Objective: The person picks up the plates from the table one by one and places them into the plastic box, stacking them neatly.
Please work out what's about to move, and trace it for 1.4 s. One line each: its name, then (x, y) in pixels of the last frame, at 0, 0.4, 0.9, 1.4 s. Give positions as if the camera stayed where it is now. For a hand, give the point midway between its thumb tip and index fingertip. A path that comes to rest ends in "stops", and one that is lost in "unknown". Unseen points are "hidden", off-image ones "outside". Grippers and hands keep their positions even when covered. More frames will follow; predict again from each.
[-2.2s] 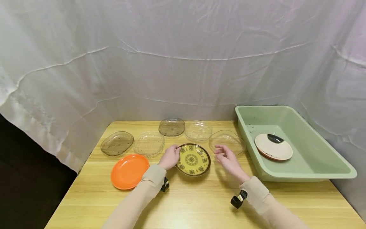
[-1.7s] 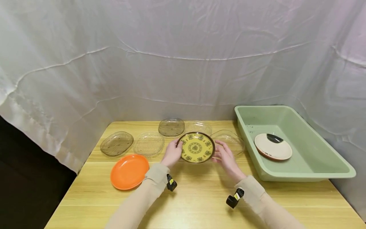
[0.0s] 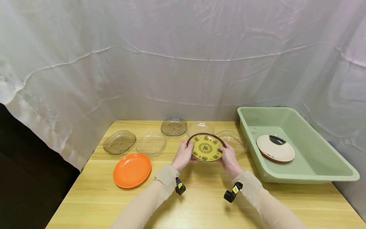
yellow patterned plate with brown rim: (206, 148) (209, 147) (214, 145) (225, 140)
left hand: (196, 141) (195, 140) (193, 137) (204, 140)
right hand: (221, 143) (223, 143) (230, 141) (241, 137)

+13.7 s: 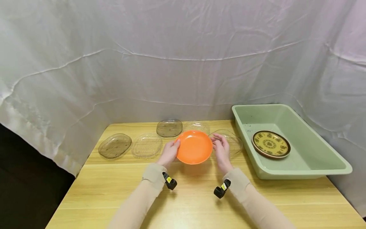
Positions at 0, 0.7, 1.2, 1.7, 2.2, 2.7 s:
orange plate: (194, 147) (199, 139) (202, 139) (205, 142) (206, 142) (210, 139)
left hand: (183, 141) (186, 134) (190, 134) (192, 136) stops
right hand: (215, 138) (216, 136) (218, 134) (218, 138) (219, 138) (224, 137)

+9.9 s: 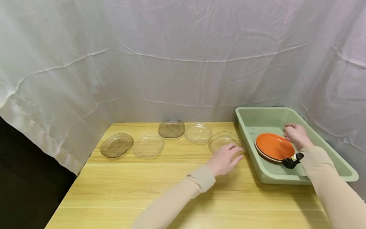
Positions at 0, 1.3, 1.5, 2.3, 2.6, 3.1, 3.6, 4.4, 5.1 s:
clear plastic plate: (226, 142) (226, 146) (225, 147) (220, 153) (215, 157) (206, 158) stops
left hand: (245, 153) (221, 154) (222, 155) (210, 156) (201, 155) (192, 154) (191, 150) (192, 154) (190, 154)
right hand: (287, 126) (235, 132) (231, 136) (229, 142) (226, 142) (225, 144) (221, 143) stops

